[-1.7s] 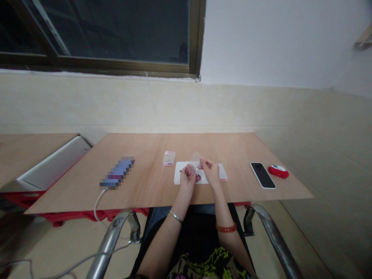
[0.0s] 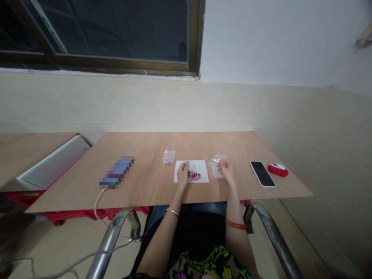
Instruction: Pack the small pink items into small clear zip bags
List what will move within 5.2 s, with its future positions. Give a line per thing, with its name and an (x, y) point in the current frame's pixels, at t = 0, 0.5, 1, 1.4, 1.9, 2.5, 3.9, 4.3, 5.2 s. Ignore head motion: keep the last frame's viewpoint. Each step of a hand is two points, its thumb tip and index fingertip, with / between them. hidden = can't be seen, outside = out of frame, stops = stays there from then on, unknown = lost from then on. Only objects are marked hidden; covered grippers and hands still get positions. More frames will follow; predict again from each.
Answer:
small clear zip bag: (218, 161) (218, 168) stops
left hand: (188, 164)/(190, 163) (217, 180)/(220, 173) (219, 185)/(222, 179) (219, 183)/(222, 180) (220, 187)/(222, 178) (222, 186)/(223, 178) unknown
right hand: (219, 163)/(218, 162) (221, 168)/(221, 167) (224, 171)/(228, 167) (226, 172)/(230, 169) (222, 187)/(220, 176) (223, 183)/(219, 177) (223, 165)/(221, 167) (221, 156)/(221, 154) (220, 156)/(221, 154)

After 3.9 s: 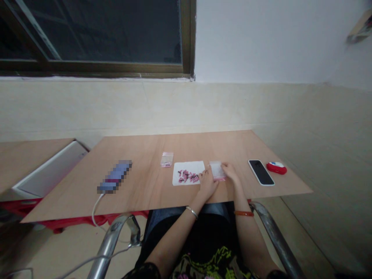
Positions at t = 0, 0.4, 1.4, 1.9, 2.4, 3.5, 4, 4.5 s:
small clear zip bag: (167, 159) (167, 159) (167, 159) (167, 158) (161, 164) (185, 175) (189, 173) (190, 169)
right hand: (221, 165)/(219, 167) (219, 156)/(220, 154) (218, 156)/(219, 154) (219, 157)/(219, 156) (196, 162)/(194, 165) (189, 166)/(187, 168) (190, 163)/(189, 171) (193, 162)/(191, 169)

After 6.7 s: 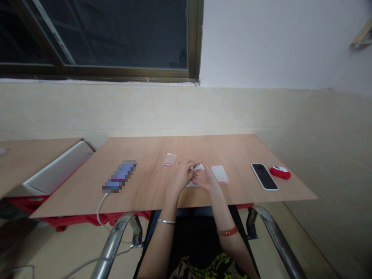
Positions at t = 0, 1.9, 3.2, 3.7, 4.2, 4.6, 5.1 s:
small clear zip bag: (196, 168) (211, 167) (221, 165) (218, 171) stops
left hand: (193, 171)/(201, 165) (182, 170)/(184, 168) (196, 188)/(198, 188) (195, 177)/(194, 177) (221, 184)/(224, 178) (220, 187)/(223, 181) (219, 187)/(223, 182)
right hand: (200, 161)/(194, 167) (202, 168)/(216, 165) (219, 170)/(228, 164) (216, 174)/(225, 169) (229, 173)/(227, 171) (230, 176)/(228, 173) (230, 179)/(230, 175)

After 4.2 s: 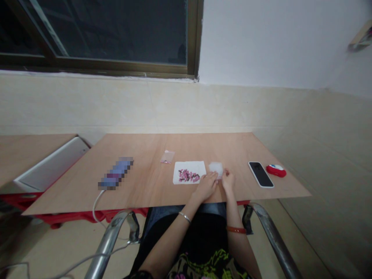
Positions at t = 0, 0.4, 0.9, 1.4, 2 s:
right hand: (226, 170)/(224, 169) (227, 174)/(225, 171) (227, 177)/(227, 173) (222, 176)/(230, 172) (224, 177)/(233, 170)

